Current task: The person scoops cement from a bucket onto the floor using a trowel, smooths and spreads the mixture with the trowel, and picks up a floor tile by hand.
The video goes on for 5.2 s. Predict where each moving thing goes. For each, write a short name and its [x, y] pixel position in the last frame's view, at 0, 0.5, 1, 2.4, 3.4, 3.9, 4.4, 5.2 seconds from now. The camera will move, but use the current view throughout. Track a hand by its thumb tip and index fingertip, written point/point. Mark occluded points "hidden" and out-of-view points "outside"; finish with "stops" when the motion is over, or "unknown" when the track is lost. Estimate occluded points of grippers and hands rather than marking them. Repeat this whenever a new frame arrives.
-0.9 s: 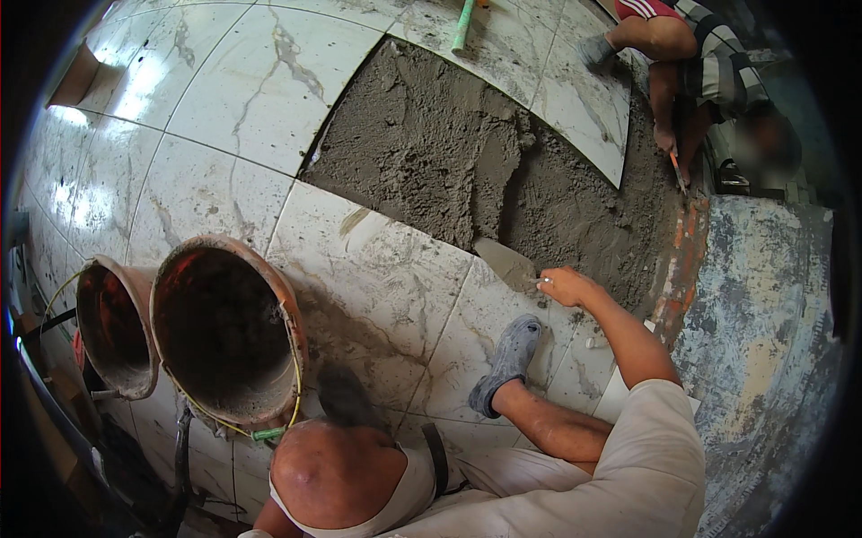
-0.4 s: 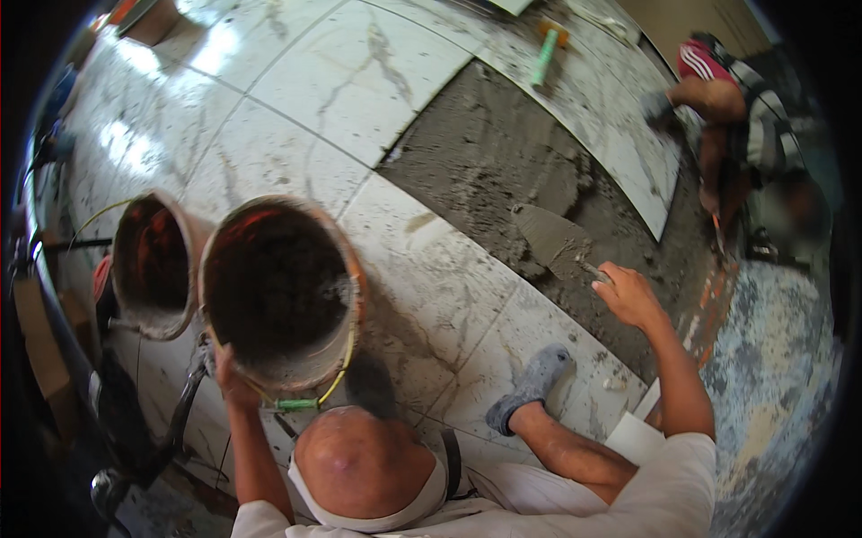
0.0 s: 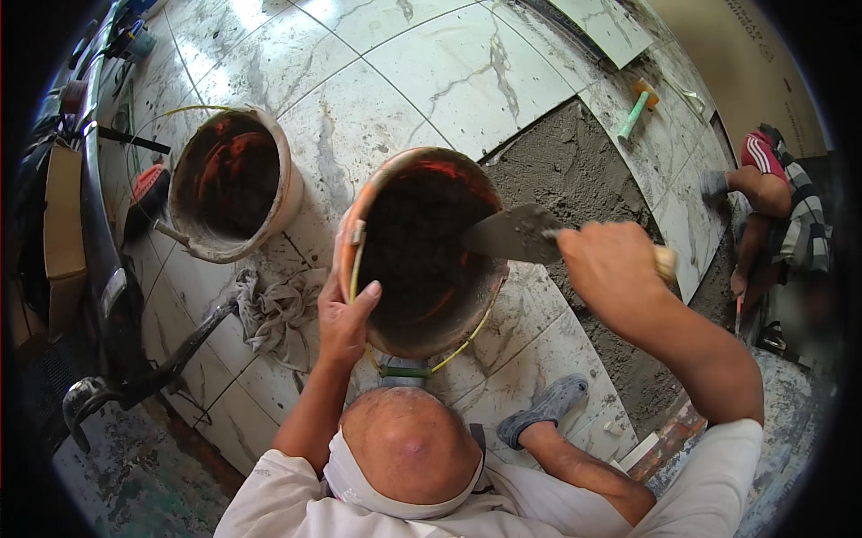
cement trowel with wooden handle: [536, 235] [453, 313] [609, 192] [566, 144] [522, 209] [520, 209] [519, 203] [564, 227]
orange cement bucket with green handle grip: [424, 256] [423, 249] [373, 251] [334, 269] [354, 257] [360, 252] [355, 253] [378, 247]
left hand: [377, 287]/[356, 246] [380, 276]/[364, 242] [292, 267]/[290, 242] [274, 273]/[277, 257] [283, 266]/[285, 249] [289, 264]/[289, 245] [285, 266]/[285, 249] [312, 276]/[297, 240]
right hand: [578, 263]/[586, 261] [497, 346]/[505, 326] [613, 246]/[618, 238] [566, 148]/[562, 162] [535, 225]/[538, 239] [539, 221]/[547, 235] [541, 215]/[552, 216] [603, 264]/[614, 256]

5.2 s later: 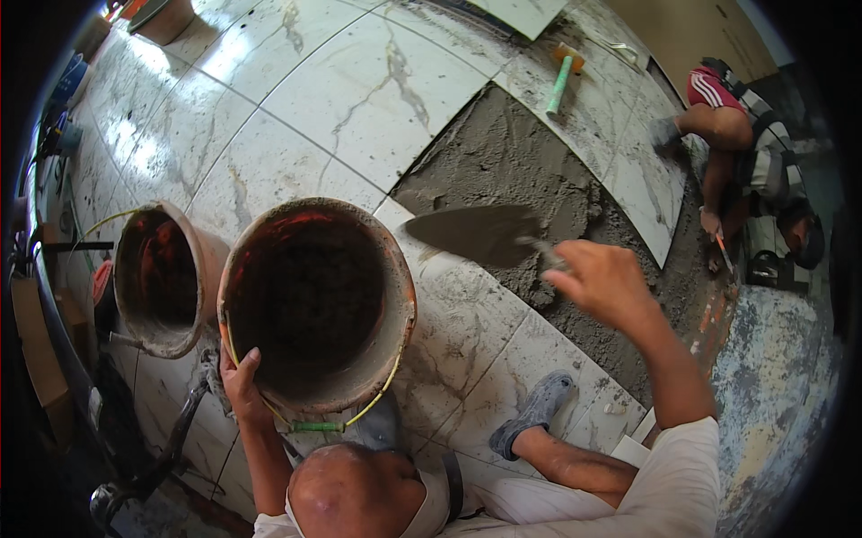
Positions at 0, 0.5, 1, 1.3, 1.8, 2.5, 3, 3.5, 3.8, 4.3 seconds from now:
cement trowel with wooden handle: [504, 238] [415, 271] [329, 303] stops
orange cement bucket with green handle grip: [315, 307] [266, 294] [312, 263] [309, 276] [304, 299] [298, 336] stops
white marble-pattern floor tile: [632, 452] [632, 452] [632, 452] [631, 489] [607, 472] [649, 427] [619, 363] [540, 371] [510, 396] [437, 397]
left hand: [256, 354]/[238, 319] [246, 334]/[250, 315] [289, 377]/[278, 351] [423, 375]/[424, 344] [685, 441]/[684, 427] [719, 399]/[708, 388] [700, 338]/[715, 343] [480, 435]/[491, 429] [447, 472]/[453, 467] [386, 483]/[392, 470]
right hand: [552, 274]/[564, 259] [319, 322]/[333, 306] [667, 429]/[684, 418] [639, 529]/outside outside [644, 521]/[641, 511] [695, 463]/[705, 458] [612, 460]/[615, 465] [579, 483]/[581, 491] [501, 482]/[500, 485]

